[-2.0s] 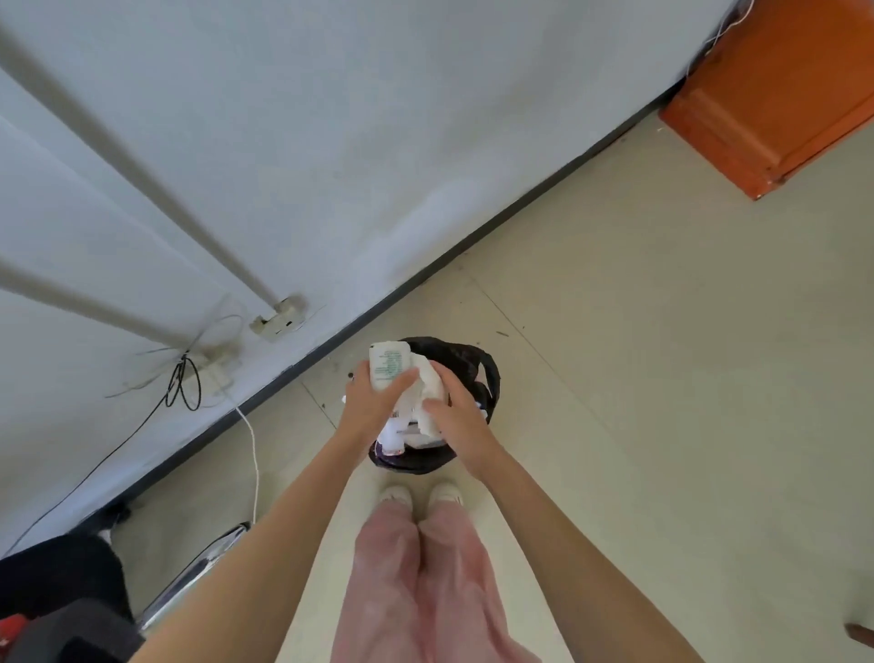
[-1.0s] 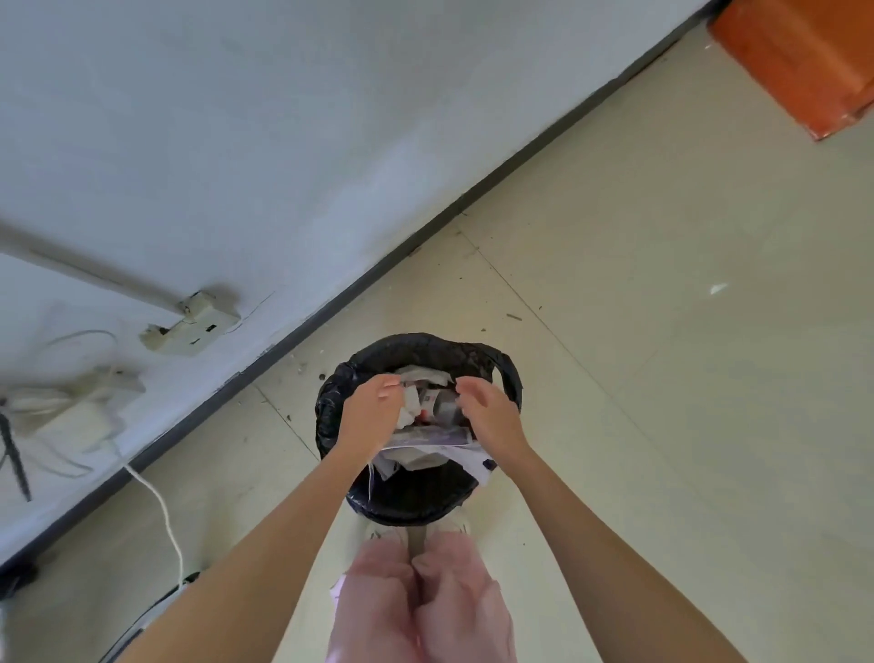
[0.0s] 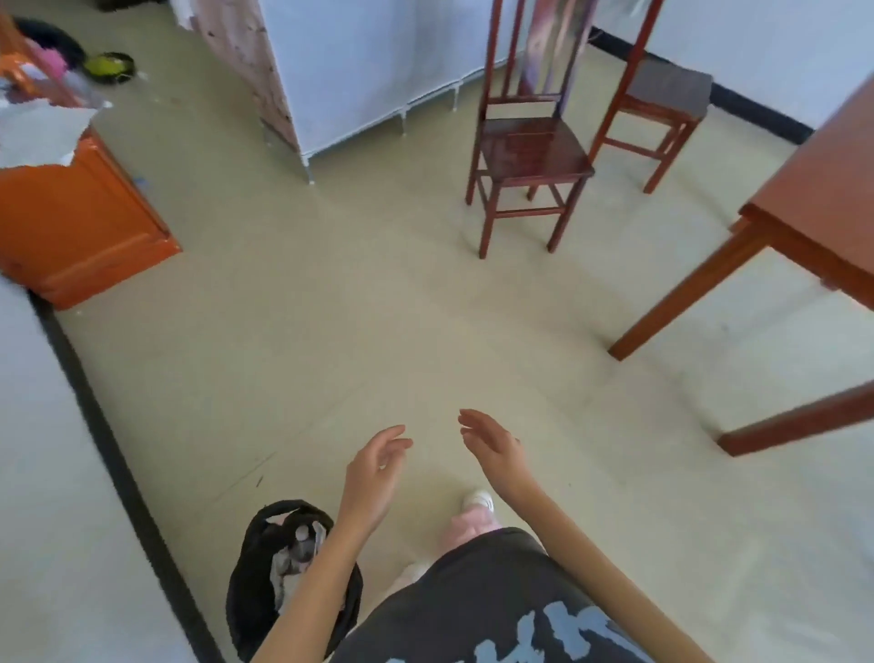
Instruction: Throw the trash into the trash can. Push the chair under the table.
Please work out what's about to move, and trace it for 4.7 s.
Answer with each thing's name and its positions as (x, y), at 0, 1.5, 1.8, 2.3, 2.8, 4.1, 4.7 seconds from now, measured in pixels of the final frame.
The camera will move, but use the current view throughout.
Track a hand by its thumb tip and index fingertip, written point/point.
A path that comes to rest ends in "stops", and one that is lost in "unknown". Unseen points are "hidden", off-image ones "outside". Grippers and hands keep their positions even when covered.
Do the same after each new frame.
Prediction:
left hand: (403, 443)/(412, 424) outside outside outside outside outside outside
right hand: (467, 436)/(456, 413) outside outside outside outside outside outside

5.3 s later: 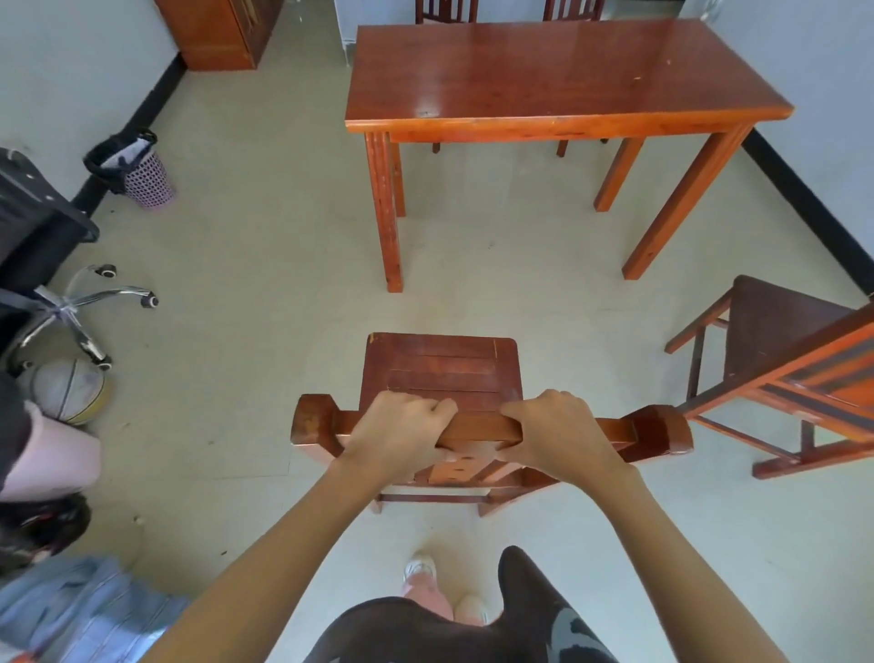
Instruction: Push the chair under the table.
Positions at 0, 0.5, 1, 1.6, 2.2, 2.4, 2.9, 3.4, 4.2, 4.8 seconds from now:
orange-brown wooden chair: (451, 424) (448, 405) (452, 399) (463, 366) (467, 320) (465, 310) (460, 279) (454, 259) (455, 247) (451, 238)
left hand: (468, 435)/(451, 402) (438, 387)/(424, 363) (437, 371)/(429, 344) (442, 316)/(422, 290) (475, 243)/(460, 219) (476, 227)/(462, 202) (455, 178)/(442, 154) (445, 142)/(436, 121) (453, 114)/(442, 96) (460, 94)/(450, 84)
right hand: (492, 436)/(509, 430) (458, 384)/(464, 376) (481, 403)/(498, 376) (491, 326)/(513, 300) (515, 239)/(533, 216) (516, 221)/(530, 195) (492, 176)/(504, 153) (478, 140)/(488, 120) (485, 116)/(493, 95) (486, 104)/(490, 84)

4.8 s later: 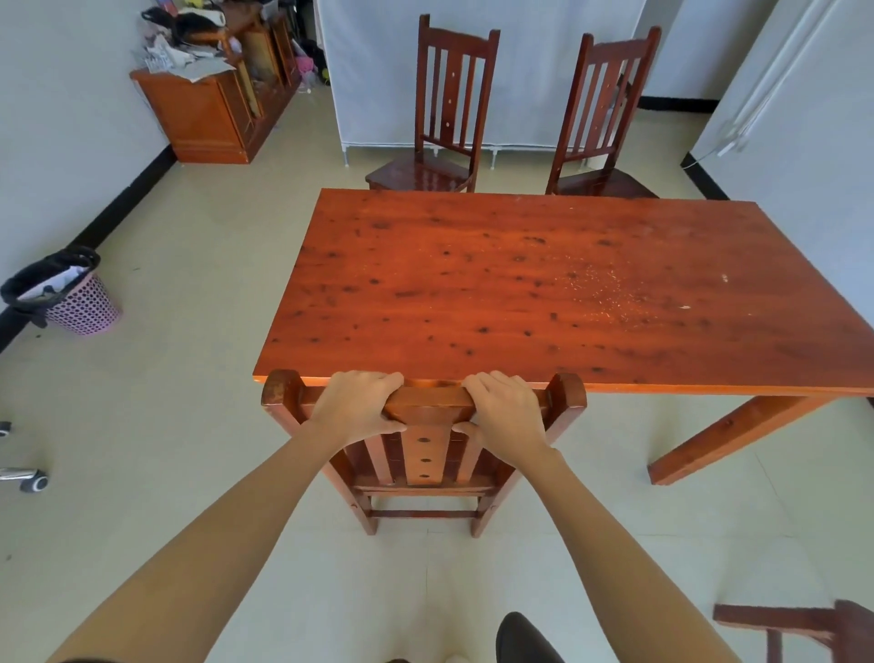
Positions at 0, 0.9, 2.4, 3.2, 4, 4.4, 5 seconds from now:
dark red wooden chair: (819, 629) (819, 629) (819, 629) outside outside outside outside
left hand: (412, 415)/(398, 391) outside unknown
right hand: (455, 431)/(465, 396) outside unknown

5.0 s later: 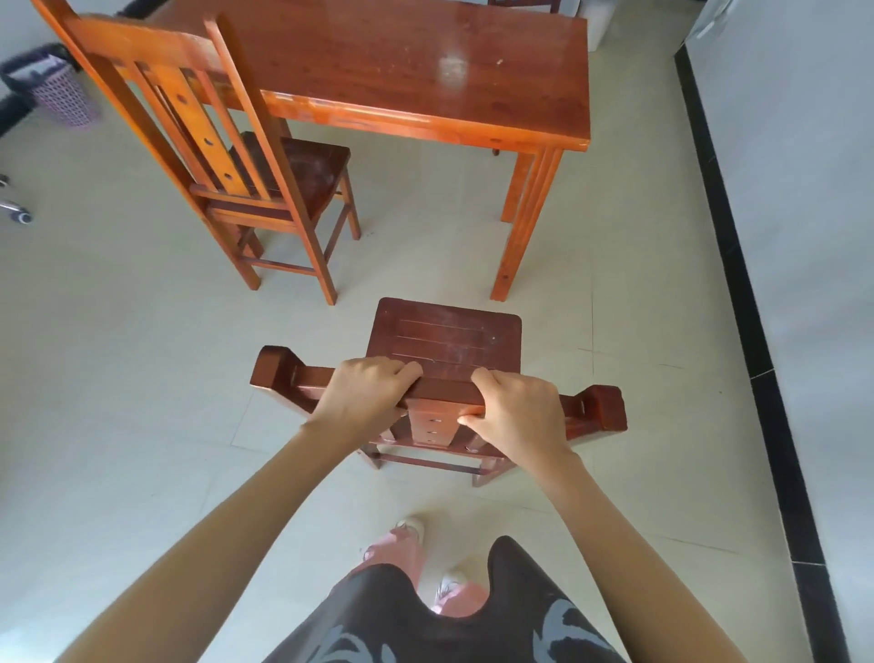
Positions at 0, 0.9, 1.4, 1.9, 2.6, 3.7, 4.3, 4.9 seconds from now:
dark red wooden chair: (437, 394) (428, 343) (410, 279) (417, 240) (425, 207) (438, 209) (393, 208) (393, 208)
left hand: (391, 416)/(400, 389) (399, 347)/(380, 314) (374, 256)/(361, 220) (387, 189)/(375, 154) (410, 121)/(396, 97) (422, 92)/(413, 82) (482, 157)/(493, 151) (574, 206)/(589, 199)
right hand: (458, 433)/(484, 402) (448, 352)/(477, 324) (408, 254)/(437, 231) (420, 186)/(444, 163) (435, 130)/(455, 108) (444, 119)/(460, 91) (509, 206)/(515, 199) (648, 229)/(645, 221)

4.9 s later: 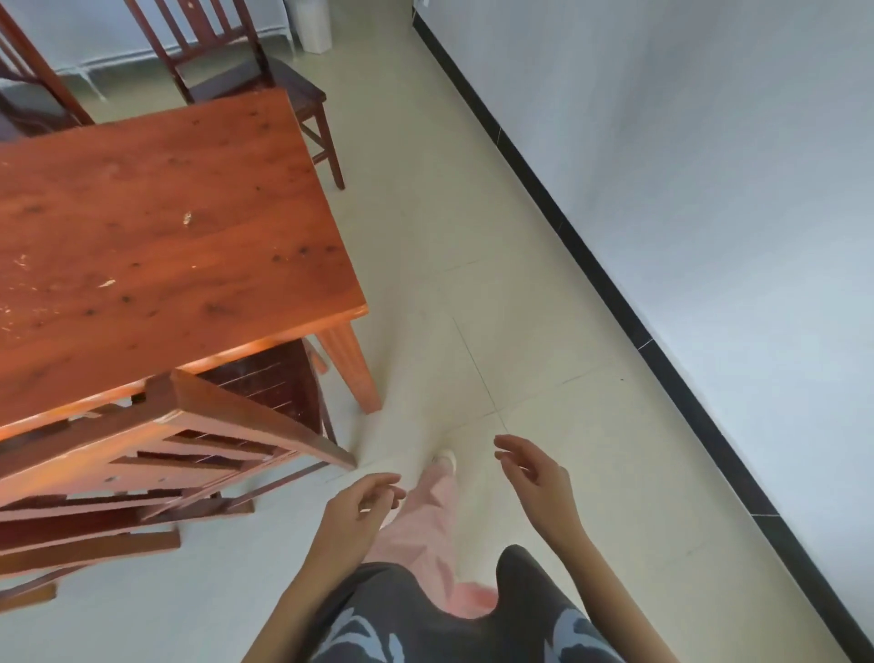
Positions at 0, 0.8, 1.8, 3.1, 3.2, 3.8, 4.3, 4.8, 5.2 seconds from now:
left hand: (391, 492)/(406, 482) (464, 138)/(472, 124) outside outside outside outside outside outside outside
right hand: (503, 460)/(493, 443) (521, 189)/(513, 177) outside outside outside outside outside outside outside

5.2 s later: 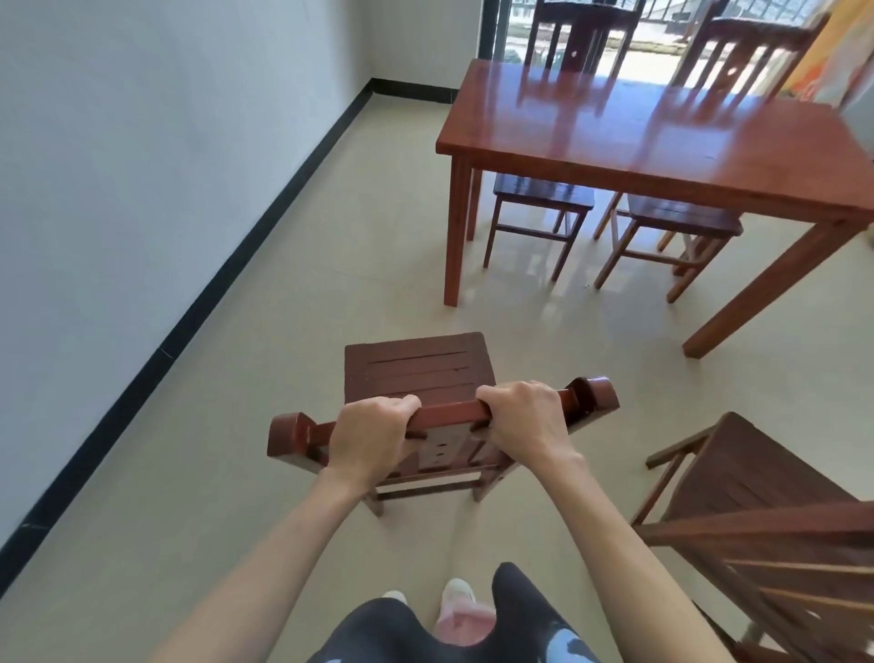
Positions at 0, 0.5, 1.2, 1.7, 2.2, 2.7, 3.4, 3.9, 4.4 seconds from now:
dark red wooden chair: (430, 417) (469, 438) (479, 404) (509, 350) (529, 305) (529, 268) (530, 243) (528, 232) (528, 229)
left hand: (419, 464)/(401, 434) (428, 460)/(421, 434) (460, 397)/(443, 370) (515, 300)/(502, 276) (546, 251)/(535, 223) (537, 200)/(528, 178) (545, 172)/(537, 151) (542, 152)/(535, 133) (543, 144)/(539, 128)
right hand: (485, 414)/(491, 412) (496, 480)/(518, 469) (498, 417)/(525, 395) (539, 317)/(566, 297) (575, 256)/(596, 235) (562, 210)/(581, 190) (567, 175)/(584, 158) (568, 160)/(583, 138) (566, 158)/(581, 137)

